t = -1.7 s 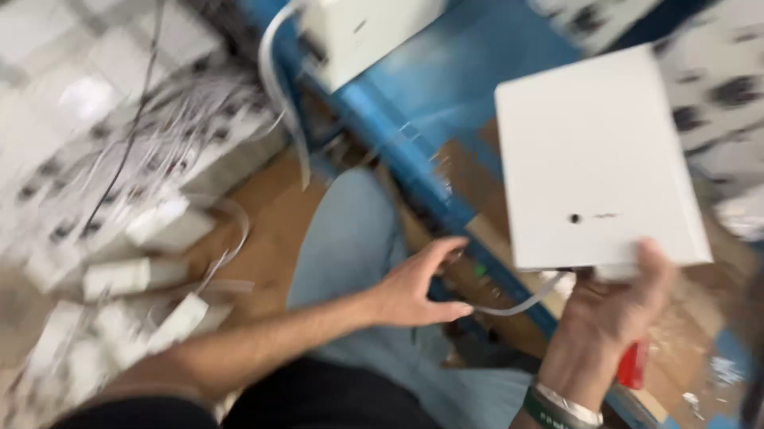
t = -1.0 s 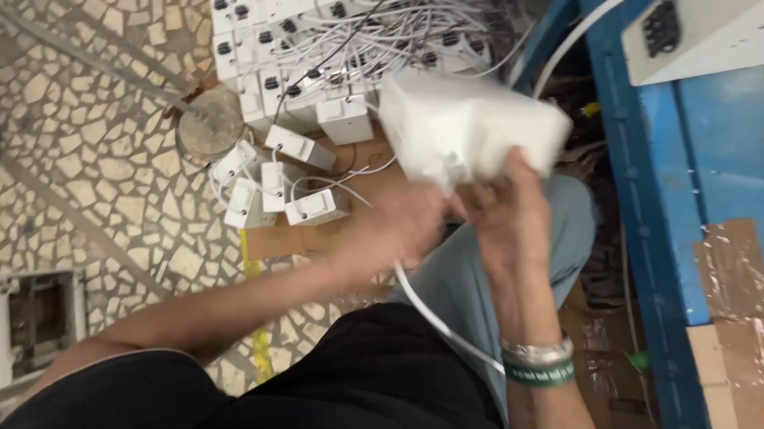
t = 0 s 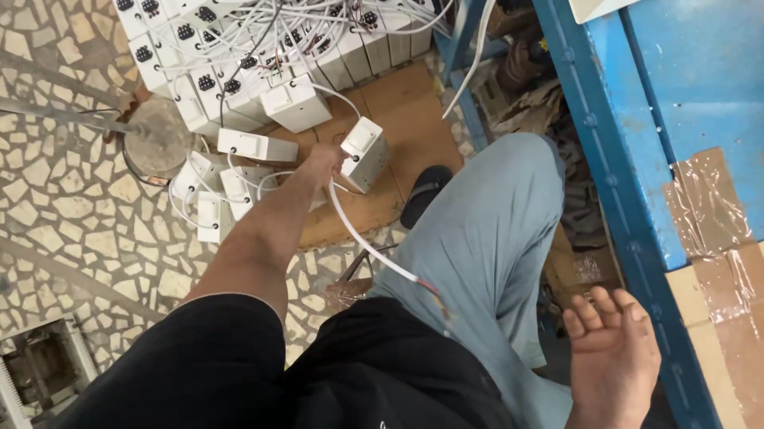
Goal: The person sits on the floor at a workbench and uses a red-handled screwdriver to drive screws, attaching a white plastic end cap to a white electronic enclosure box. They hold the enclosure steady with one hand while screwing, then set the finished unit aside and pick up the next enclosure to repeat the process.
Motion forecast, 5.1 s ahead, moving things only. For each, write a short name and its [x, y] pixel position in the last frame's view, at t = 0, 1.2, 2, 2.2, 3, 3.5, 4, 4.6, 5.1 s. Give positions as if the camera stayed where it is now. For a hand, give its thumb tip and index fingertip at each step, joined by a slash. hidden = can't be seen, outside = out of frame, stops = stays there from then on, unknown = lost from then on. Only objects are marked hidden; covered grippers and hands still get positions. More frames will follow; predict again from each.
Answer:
white enclosure box with cable: [363, 154] [364, 176] stops
white enclosure box with cable: [603, 8] [603, 8] outside outside outside outside outside outside outside
left hand: [343, 153]/[347, 158] outside outside outside outside outside outside outside outside
right hand: [640, 313]/[619, 296] [600, 338]/[586, 321] [657, 348]/[650, 319] outside outside outside outside outside outside

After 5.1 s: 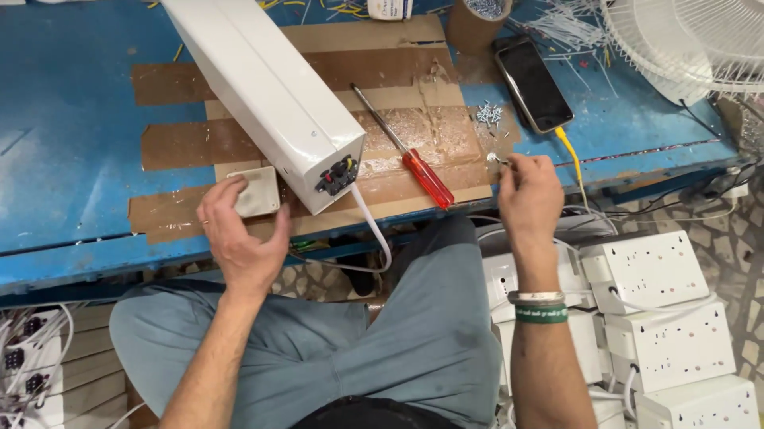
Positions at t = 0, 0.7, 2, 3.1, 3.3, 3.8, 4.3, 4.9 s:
white plastic end cap: [254, 192] [237, 200] [237, 200] [241, 200] [250, 177] [222, 201] [236, 209] [274, 217]
red-handled screwdriver: [407, 153] [407, 153] [334, 274] [383, 244] [387, 240] [372, 245] [359, 254] [412, 284]
small silver screw: hidden [364, 245] [194, 231] [287, 141] [296, 133] [274, 145] [254, 172] [309, 213]
left hand: [284, 207]/[243, 181] [358, 258]/[362, 241] [175, 236]/[193, 230] [266, 216]/[215, 183] [260, 204]/[237, 176] [228, 209]/[193, 190] [248, 221]/[231, 211] [271, 239]/[263, 227]
right hand: [505, 167]/[510, 158] [371, 254]/[366, 261] [327, 306]/[326, 278] [378, 280]/[363, 263] [384, 282]/[372, 263] [375, 288]/[363, 267] [366, 302]/[358, 279] [424, 335]/[422, 300]

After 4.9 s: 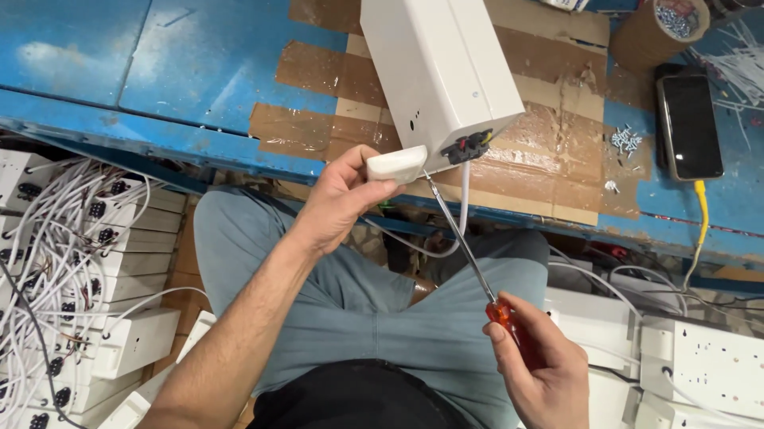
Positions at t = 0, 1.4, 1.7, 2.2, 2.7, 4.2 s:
white plastic end cap: [398, 164] [474, 182] [472, 180] [489, 170] [486, 158] [487, 152]
red-handled screwdriver: [481, 280] [531, 283] [542, 276] [552, 276] [552, 265] [555, 258]
left hand: [390, 184]/[387, 171] [469, 201]/[476, 146] [457, 205]/[451, 179] [463, 168]/[475, 162] [460, 155]/[475, 148] [458, 158]/[472, 150]
right hand: [493, 332]/[502, 299] [537, 328]/[542, 297] [552, 324]/[557, 292] [557, 323]/[570, 289] [558, 307]/[568, 279] [567, 298]/[567, 282]

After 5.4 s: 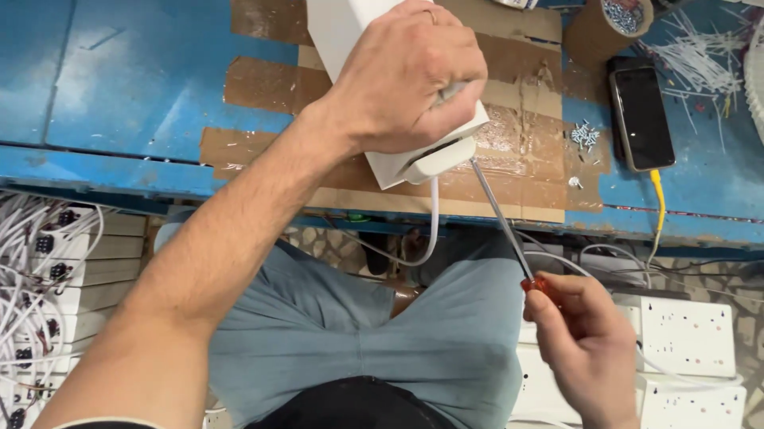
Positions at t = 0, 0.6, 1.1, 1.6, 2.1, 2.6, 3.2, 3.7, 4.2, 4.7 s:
white enclosure box with cable: [388, 77] [391, 78] [389, 78] [386, 70] [378, 71] [377, 66] [384, 73] [385, 68] [385, 68] [385, 52]
red-handled screwdriver: [519, 256] [527, 250] [518, 253] [522, 252] [521, 246] [513, 246] [510, 258] [516, 265] [519, 270] [586, 279]
left hand: [464, 94]/[459, 91] [460, 87]/[455, 87] [457, 99]/[458, 91] [459, 94]/[459, 91] [455, 94]/[445, 88] [450, 92]/[446, 88] [452, 87]/[455, 87] [453, 86]/[458, 86] [449, 86]/[457, 88] [435, 77]/[457, 81]
right hand: [537, 299]/[537, 282] [546, 285]/[539, 276] [528, 295]/[538, 272] [548, 290]/[534, 285] [541, 284]/[539, 272] [523, 288]/[535, 273] [544, 286]/[509, 288] [548, 273]/[511, 285] [550, 273]/[510, 276] [586, 296]/[576, 287]

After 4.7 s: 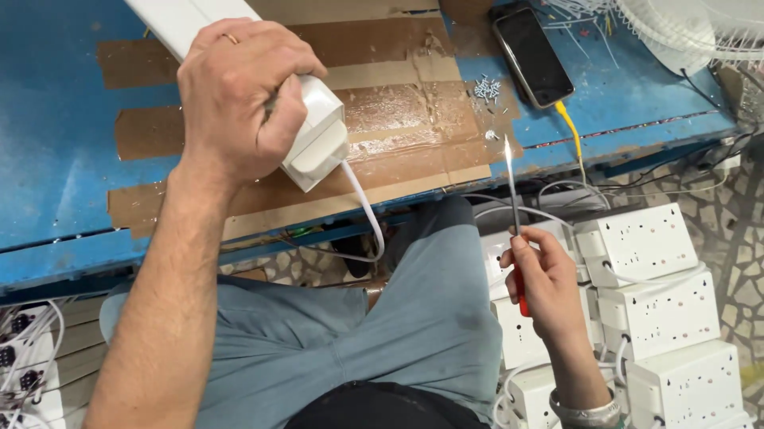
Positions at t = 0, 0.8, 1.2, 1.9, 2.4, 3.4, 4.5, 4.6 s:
white enclosure box with cable: [239, 77] [262, 101] stops
white plastic end cap: [319, 149] [319, 149] [319, 149] [319, 149] [312, 150] [293, 157] stops
red-handled screwdriver: [516, 226] [496, 235] [431, 261] [433, 267] [408, 262] [409, 236] [412, 231] [417, 231]
small silver screw: [506, 138] [475, 136] [374, 163] [351, 180] [329, 188] [342, 166] [344, 160] [348, 158]
left hand: [281, 90]/[306, 87] [385, 203]/[389, 187] [358, 170]/[378, 155] [339, 185]/[356, 176] [310, 184]/[327, 176] [308, 156]/[316, 134] [304, 159]/[307, 132] [312, 156]/[310, 133]
right hand: [519, 242]/[511, 236] [503, 258]/[489, 250] [445, 287]/[429, 272] [453, 286]/[441, 274] [426, 298]/[429, 270] [425, 268]/[427, 242] [429, 262]/[426, 239] [434, 263]/[430, 240]

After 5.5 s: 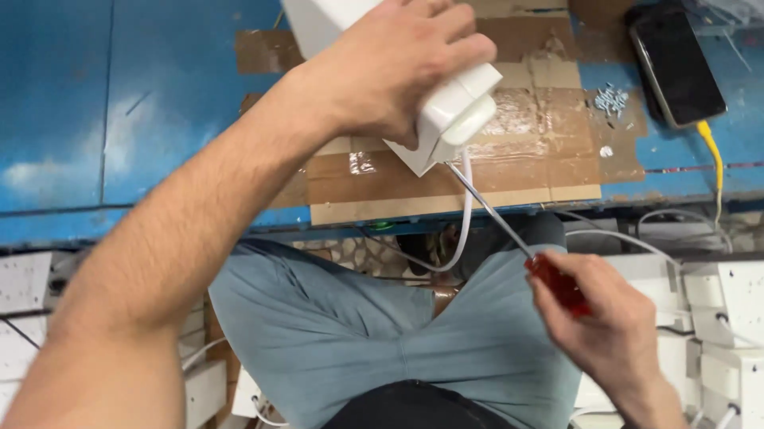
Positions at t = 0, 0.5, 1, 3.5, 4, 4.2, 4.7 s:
white enclosure box with cable: [388, 66] [381, 58] [423, 67] [374, 66] [370, 53] [367, 46] [356, 17]
white plastic end cap: [467, 123] [458, 122] [455, 97] [398, 95] [416, 96] [426, 96] [464, 99]
red-handled screwdriver: [523, 247] [528, 228] [538, 202] [510, 191] [528, 184] [530, 189] [526, 215]
left hand: [410, 139]/[477, 66] [425, 154]/[476, 58] [443, 141]/[514, 28] [343, 162]/[363, 118] unknown
right hand: [534, 280]/[548, 253] [545, 259]/[554, 235] [558, 229]/[562, 214] [537, 213]/[532, 224] [546, 214]/[550, 201] [557, 209]/[550, 203] [542, 230]/[529, 244]

